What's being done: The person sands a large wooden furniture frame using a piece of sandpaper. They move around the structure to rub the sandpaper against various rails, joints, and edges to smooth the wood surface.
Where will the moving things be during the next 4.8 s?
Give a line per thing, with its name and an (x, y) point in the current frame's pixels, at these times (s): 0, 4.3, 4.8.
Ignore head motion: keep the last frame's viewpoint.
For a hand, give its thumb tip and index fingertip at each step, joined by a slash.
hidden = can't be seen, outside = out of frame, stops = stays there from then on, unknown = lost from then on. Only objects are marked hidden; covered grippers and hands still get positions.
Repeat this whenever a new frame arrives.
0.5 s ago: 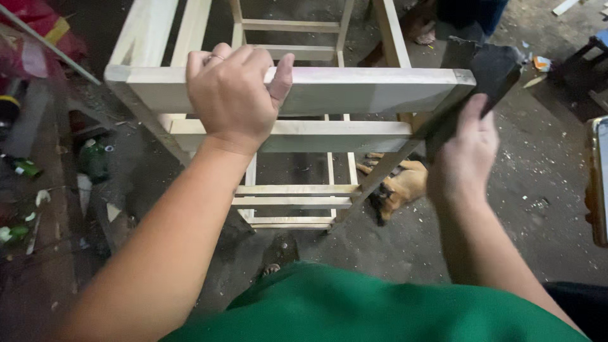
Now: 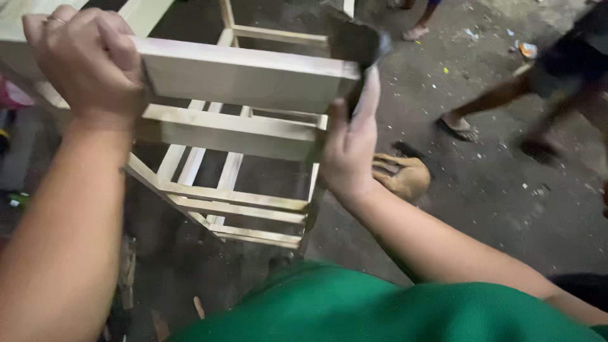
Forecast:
grey sandpaper sheet: (359, 66) outside outside
large wooden furniture frame: (228, 128) outside outside
left hand: (109, 37)/(119, 58) outside outside
right hand: (339, 96)/(369, 58) outside outside

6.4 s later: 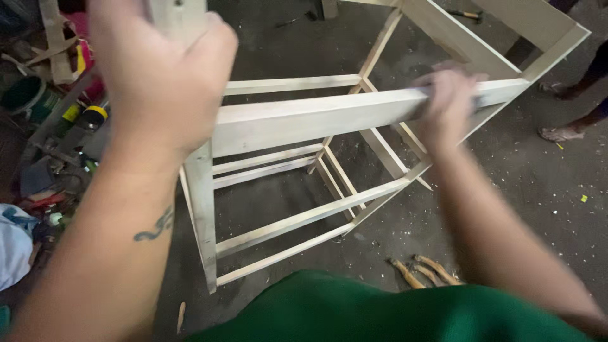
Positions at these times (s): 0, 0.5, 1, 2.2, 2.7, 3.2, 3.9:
grey sandpaper sheet: (432, 90) (377, 92) (317, 82) (441, 58) (465, 61) (488, 78) (515, 74)
large wooden furniture frame: (318, 123) (281, 140) (250, 140) (293, 122) (285, 115) (277, 113) (269, 125)
left hand: (196, 46)/(174, 12) (207, 44)/(179, 6) (255, 23)/outside (272, 122)/(216, 42) (276, 118)/(207, 39) (275, 125)/(194, 46) (260, 129)/(180, 56)
right hand: (438, 72)/(415, 79) (397, 94)/(384, 87) (355, 99)/(352, 80) (450, 67)/(436, 53) (477, 43)/(459, 58) (493, 82)/(481, 90) (509, 99)/(512, 98)

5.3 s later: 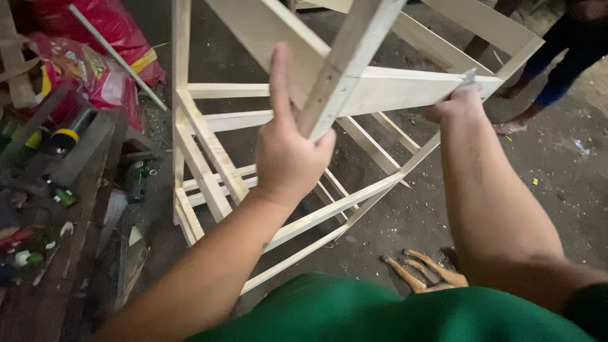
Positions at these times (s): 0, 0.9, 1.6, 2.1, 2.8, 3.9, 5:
grey sandpaper sheet: (465, 84) (456, 89) (441, 79) (429, 76) (460, 91) (434, 99) (461, 91)
large wooden furniture frame: (328, 114) (327, 113) (345, 106) (340, 105) (333, 120) (340, 126) (342, 120)
left hand: (323, 126)/(271, 52) (318, 125)/(266, 52) (357, 111)/(312, 31) (359, 108)/(318, 30) (314, 137)/(261, 64) (307, 142)/(259, 77) (309, 137)/(264, 74)
right hand: (466, 76)/(441, 69) (452, 94)/(448, 73) (446, 71)/(411, 61) (453, 67)/(409, 63) (451, 77)/(420, 81) (439, 85)/(409, 87) (436, 77)/(414, 84)

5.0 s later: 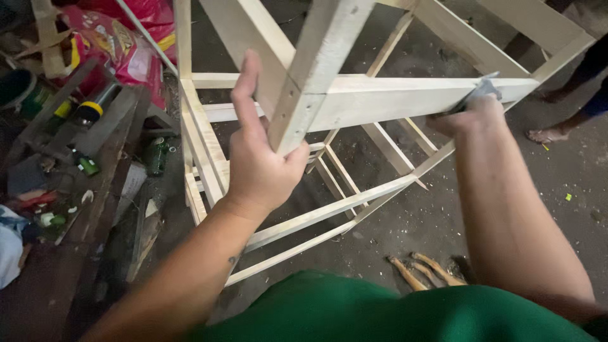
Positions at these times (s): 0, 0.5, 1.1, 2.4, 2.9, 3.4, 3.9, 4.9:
grey sandpaper sheet: (478, 93) (463, 95) (495, 101) (382, 168) (319, 150) (379, 229) (419, 147) (437, 115)
large wooden furniture frame: (328, 119) (327, 123) (338, 137) (268, 137) (225, 139) (241, 144) (250, 138) (252, 141)
left hand: (295, 133)/(241, 64) (280, 141)/(225, 76) (251, 163)/(194, 110) (89, 149)/(68, 130) (274, 150)/(265, 122) (330, 137)/(300, 151) stops
right hand: (451, 76)/(427, 81) (461, 79)/(436, 82) (515, 72)/(490, 79) (409, 153)/(388, 155) (345, 127)/(334, 134) (395, 216)/(389, 212) (419, 132)/(442, 115) (470, 115)/(454, 87)

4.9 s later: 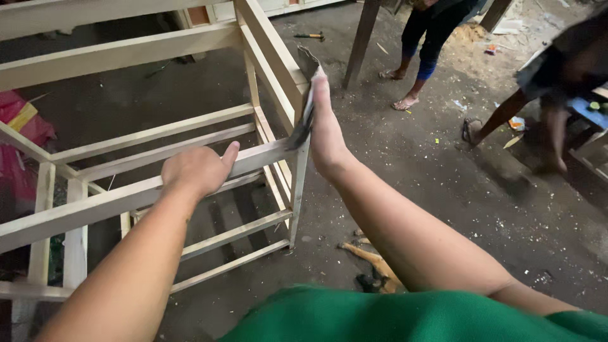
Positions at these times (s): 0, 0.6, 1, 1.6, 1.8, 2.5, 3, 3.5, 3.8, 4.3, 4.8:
grey sandpaper sheet: (306, 100) (282, 95) (286, 83) (290, 71) (290, 64) (299, 79) (371, 108) (378, 114) (377, 125) (230, 161) (239, 165)
large wooden furniture frame: (161, 176) (159, 173) (158, 177) (157, 177) (156, 176) (142, 188) (137, 189) (126, 192) (127, 192) (135, 190) (134, 187)
left hand: (235, 146)/(212, 171) (235, 144)/(213, 169) (236, 147)/(212, 170) (234, 147)/(212, 172) (236, 148)/(212, 171) (233, 150)/(211, 174) (232, 149)/(212, 173) (229, 151)/(211, 174) (232, 158)/(212, 175) (215, 156)/(214, 163) (145, 164)/(134, 185)
right hand: (323, 90)/(311, 77) (288, 101)/(297, 61) (292, 100)/(299, 60) (278, 85)/(299, 72) (281, 86)/(302, 75) (292, 102)/(310, 84) (374, 102)/(368, 105) (385, 113)/(384, 111) (387, 121)/(384, 114) (266, 166)/(232, 135) (241, 187)/(214, 153)

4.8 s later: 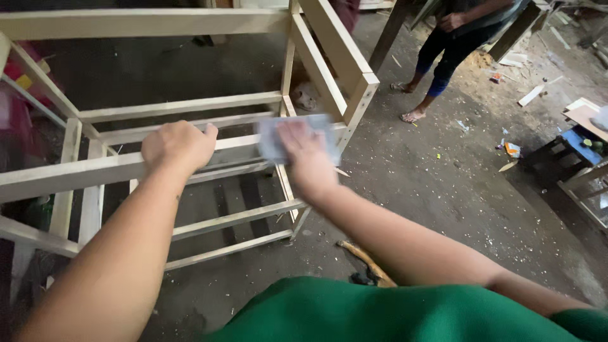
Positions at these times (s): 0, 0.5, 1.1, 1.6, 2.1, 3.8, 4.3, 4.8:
grey sandpaper sheet: (296, 140) (272, 142) (310, 133) (306, 135) (239, 146) (151, 168) (98, 178) (201, 155)
large wooden furniture frame: (195, 147) (189, 148) (188, 152) (190, 154) (199, 153) (204, 153) (209, 151) (215, 148)
left hand: (210, 127)/(192, 146) (207, 127)/(191, 145) (205, 117)/(190, 148) (207, 116)/(192, 153) (289, 145)/(277, 114) (218, 168)/(196, 148) (168, 168)/(156, 145) (255, 150)/(253, 134)
right hand: (294, 161)/(275, 126) (273, 160)/(254, 128) (303, 156)/(283, 127) (271, 180)/(289, 118) (291, 148)/(279, 130) (352, 84)/(362, 77) (351, 88)/(364, 84) (353, 89)/(368, 84)

